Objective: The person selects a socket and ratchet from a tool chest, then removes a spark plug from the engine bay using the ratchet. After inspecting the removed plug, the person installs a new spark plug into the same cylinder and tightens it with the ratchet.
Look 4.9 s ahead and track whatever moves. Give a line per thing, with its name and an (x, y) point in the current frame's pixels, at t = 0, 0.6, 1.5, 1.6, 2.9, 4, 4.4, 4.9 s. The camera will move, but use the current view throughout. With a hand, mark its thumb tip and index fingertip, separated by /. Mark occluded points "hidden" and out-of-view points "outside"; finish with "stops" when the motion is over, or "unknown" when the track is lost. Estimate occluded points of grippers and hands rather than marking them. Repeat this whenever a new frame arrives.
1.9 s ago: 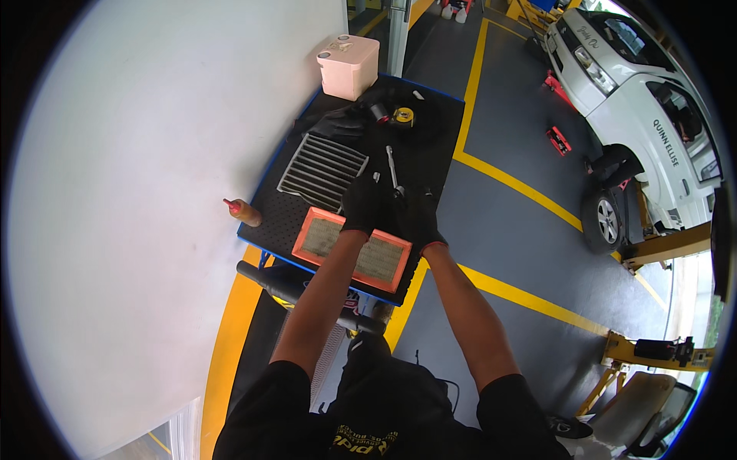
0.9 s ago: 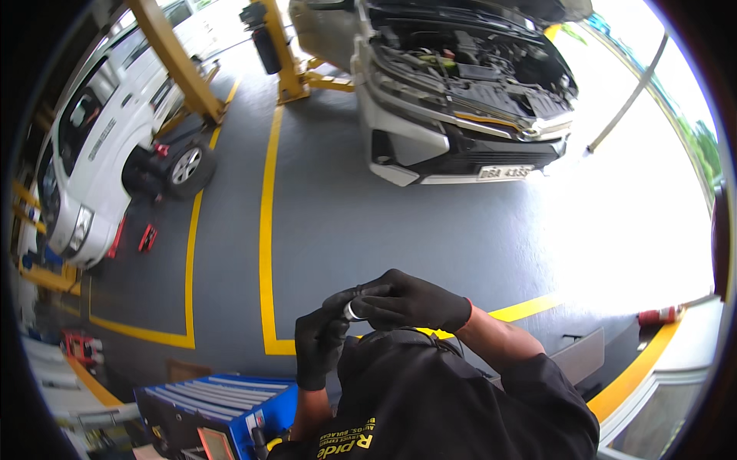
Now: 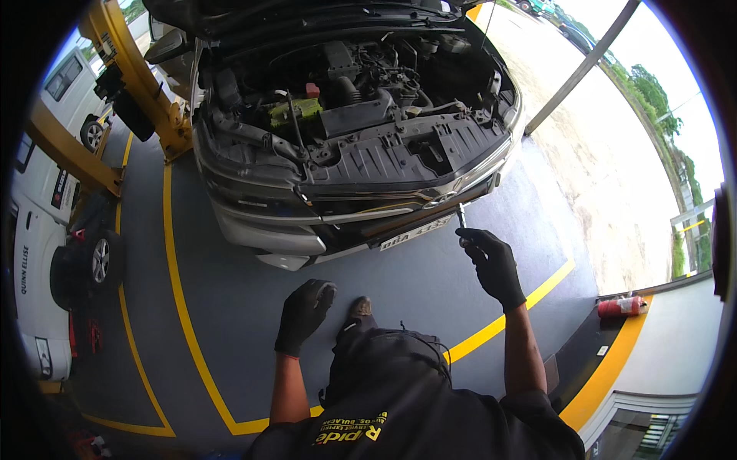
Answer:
ratchet wrench with blue handle: (472, 243) (453, 148) (469, 153) stops
chrome spark plug socket: (462, 215) (435, 136) (441, 136) stops
left hand: (331, 291)/(330, 289) (380, 137)/(376, 136) (370, 95)/(361, 96) (367, 96)/(359, 98) (356, 100)/(352, 103) stops
right hand: (469, 244)/(459, 231) (454, 157)/(441, 145) (424, 24)/(422, 24) (420, 24)/(419, 24) (380, 56)/(385, 56) (370, 59)/(365, 55) (371, 64)/(363, 55) (370, 66)/(364, 60)

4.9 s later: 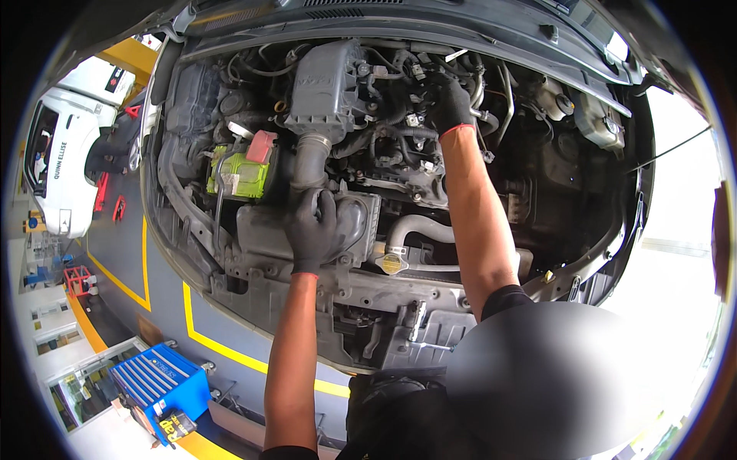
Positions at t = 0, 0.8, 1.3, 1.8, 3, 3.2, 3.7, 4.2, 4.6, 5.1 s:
right hand: (424, 95)/(419, 79) (425, 85)/(414, 77) (404, 88)/(394, 74) (412, 100)/(415, 89) (409, 80)/(400, 65) (405, 82)/(397, 66) (403, 85)/(395, 66) (411, 81)/(403, 67) (409, 79)/(398, 61) (408, 82)/(401, 61)

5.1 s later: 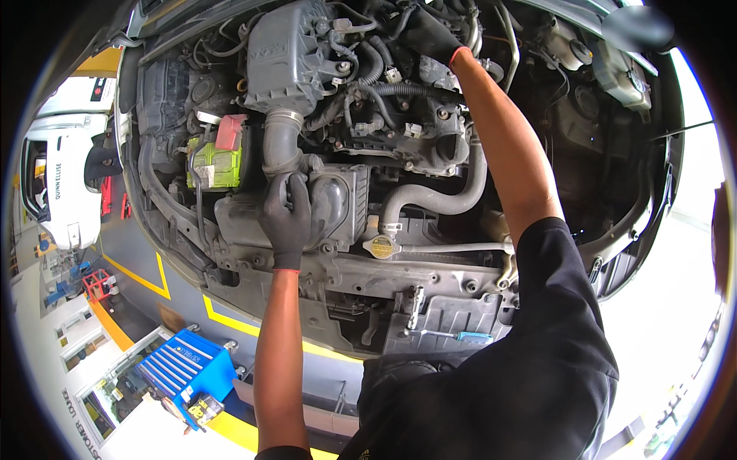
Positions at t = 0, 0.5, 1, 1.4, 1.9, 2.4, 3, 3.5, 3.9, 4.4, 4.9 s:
right hand: (389, 34)/(376, 12) (387, 43)/(388, 31) (395, 47)/(393, 38) outside (433, 13)/(441, 10) (406, 61)/(411, 60) (405, 62)/(415, 61) (407, 63)/(410, 57) (401, 64)/(408, 65) (400, 61)/(418, 61) (398, 61)/(416, 61)

